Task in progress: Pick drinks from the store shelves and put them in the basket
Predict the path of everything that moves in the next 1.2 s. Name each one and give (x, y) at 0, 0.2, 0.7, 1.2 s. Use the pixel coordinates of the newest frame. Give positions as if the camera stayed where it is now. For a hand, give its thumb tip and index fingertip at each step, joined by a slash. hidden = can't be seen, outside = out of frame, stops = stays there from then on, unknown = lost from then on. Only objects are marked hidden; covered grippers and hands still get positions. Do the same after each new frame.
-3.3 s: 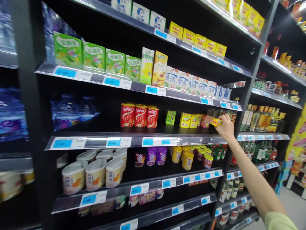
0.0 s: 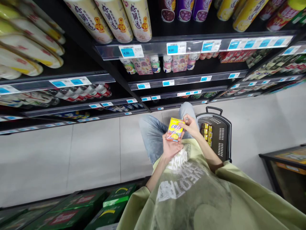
left hand: (168, 131)/(179, 132) (168, 131)/(179, 132) (178, 133)/(168, 127) (177, 137)/(171, 127)
right hand: (176, 125)/(185, 122) (176, 125)/(185, 122) (180, 118)/(175, 120) (181, 116)/(172, 119)

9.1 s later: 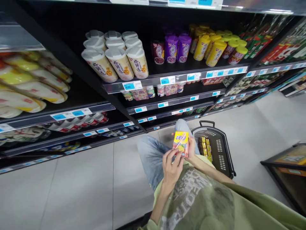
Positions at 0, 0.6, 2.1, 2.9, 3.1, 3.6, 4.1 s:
yellow and pink drink carton: (181, 144) (180, 148) (182, 165) (196, 167) (213, 156) (212, 158) (204, 142)
left hand: (179, 155)/(181, 152) (175, 155)/(170, 148) (171, 176)/(179, 172) (183, 172)/(183, 165) (177, 166)/(178, 162) (163, 171)/(161, 170) (164, 167)/(162, 169)

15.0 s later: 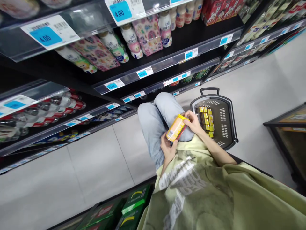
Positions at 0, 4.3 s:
red can with yellow lid: (176, 128) (187, 107)
left hand: (176, 140)/(168, 133) (171, 130)/(171, 136)
right hand: (182, 120)/(185, 118) (182, 106)/(185, 103)

